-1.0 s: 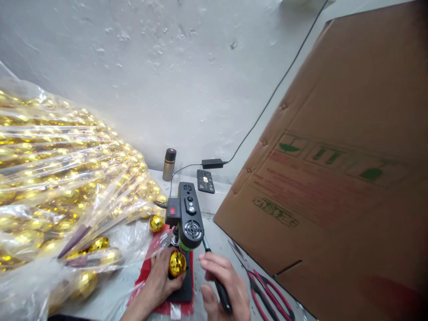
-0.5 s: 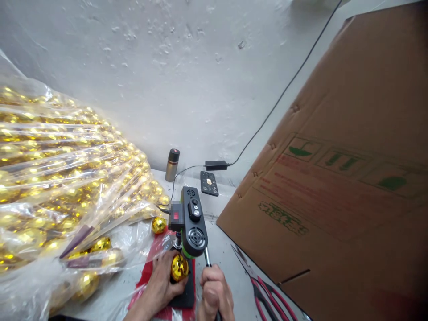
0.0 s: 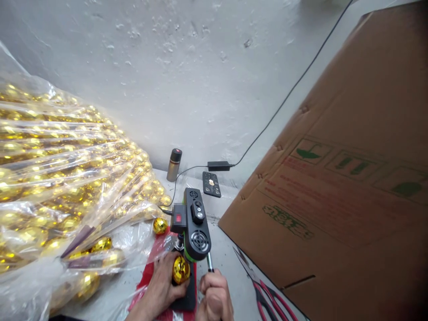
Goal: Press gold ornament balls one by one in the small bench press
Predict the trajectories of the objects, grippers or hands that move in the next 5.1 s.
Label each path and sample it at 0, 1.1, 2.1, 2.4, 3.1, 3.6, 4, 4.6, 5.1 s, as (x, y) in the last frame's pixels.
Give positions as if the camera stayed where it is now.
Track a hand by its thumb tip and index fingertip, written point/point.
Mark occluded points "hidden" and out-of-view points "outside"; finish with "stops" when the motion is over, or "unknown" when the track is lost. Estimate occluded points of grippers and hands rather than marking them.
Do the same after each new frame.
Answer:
black press lever handle: (214, 301) (209, 296) (219, 287) (220, 287) (223, 291) (224, 294) (229, 285) (229, 288) (223, 283)
gold ornament ball: (160, 226) (160, 226) (161, 224) (160, 228) (171, 271) (178, 275) (179, 270) (176, 265) (176, 268)
left hand: (181, 280)/(182, 257) (183, 278)/(183, 258) (165, 221)/(161, 222) (165, 229)/(161, 220) (175, 275)/(173, 254) (181, 282)/(182, 258) (184, 279)/(182, 253) (177, 271)/(176, 248) (177, 275)/(178, 251)
right hand: (214, 294)/(199, 303) (207, 295)/(192, 300) (212, 275)/(202, 291) (212, 276)/(202, 293) (218, 273)/(206, 293) (219, 271)/(206, 291) (224, 261)/(210, 285) (222, 263)/(210, 286) (221, 263)/(209, 285)

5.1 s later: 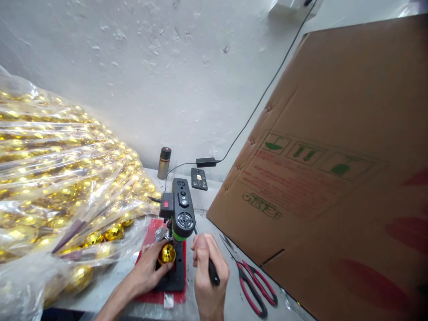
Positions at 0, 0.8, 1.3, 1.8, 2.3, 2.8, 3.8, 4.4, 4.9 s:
black press lever handle: (209, 264) (201, 278) (200, 274) (199, 274) (199, 274) (195, 275) hidden (211, 261) (209, 269)
gold ornament ball: hidden hidden hidden hidden hidden hidden hidden (150, 239) (165, 251)
left hand: (169, 262)/(170, 242) (174, 266)/(174, 247) (173, 267)/(173, 250) (174, 267)/(174, 249) (174, 268)/(175, 247) (175, 268)/(175, 249) (126, 227)/(137, 217) (150, 230)/(152, 235) (171, 254)/(165, 243)
right hand: (202, 237)/(192, 257) (198, 261)/(187, 278) (199, 262)/(185, 277) (198, 264)/(185, 278) (199, 264)/(186, 277) (192, 270)/(178, 279) unknown

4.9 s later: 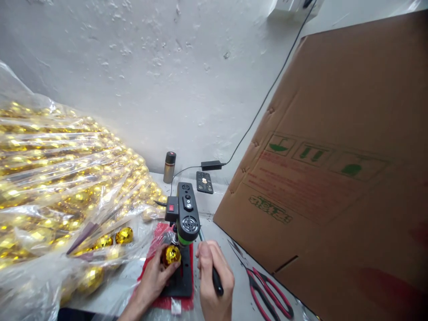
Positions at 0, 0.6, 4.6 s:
black press lever handle: (214, 273) (214, 278) (209, 280)
left hand: (178, 259)/(171, 247) (179, 270)/(178, 249) (156, 246)/(161, 245)

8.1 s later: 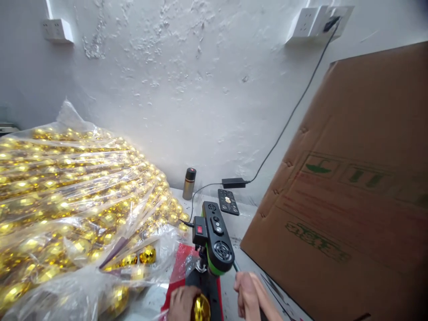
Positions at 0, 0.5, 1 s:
gold ornament ball: (147, 255) (148, 254) (160, 246)

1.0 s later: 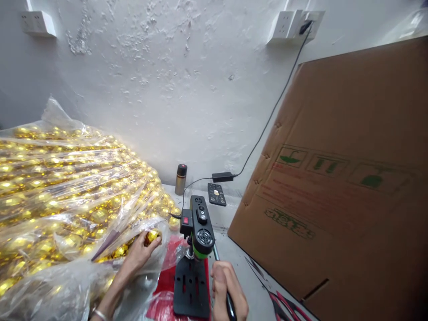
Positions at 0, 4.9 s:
left hand: (158, 237)/(156, 236) (171, 280)/(173, 265)

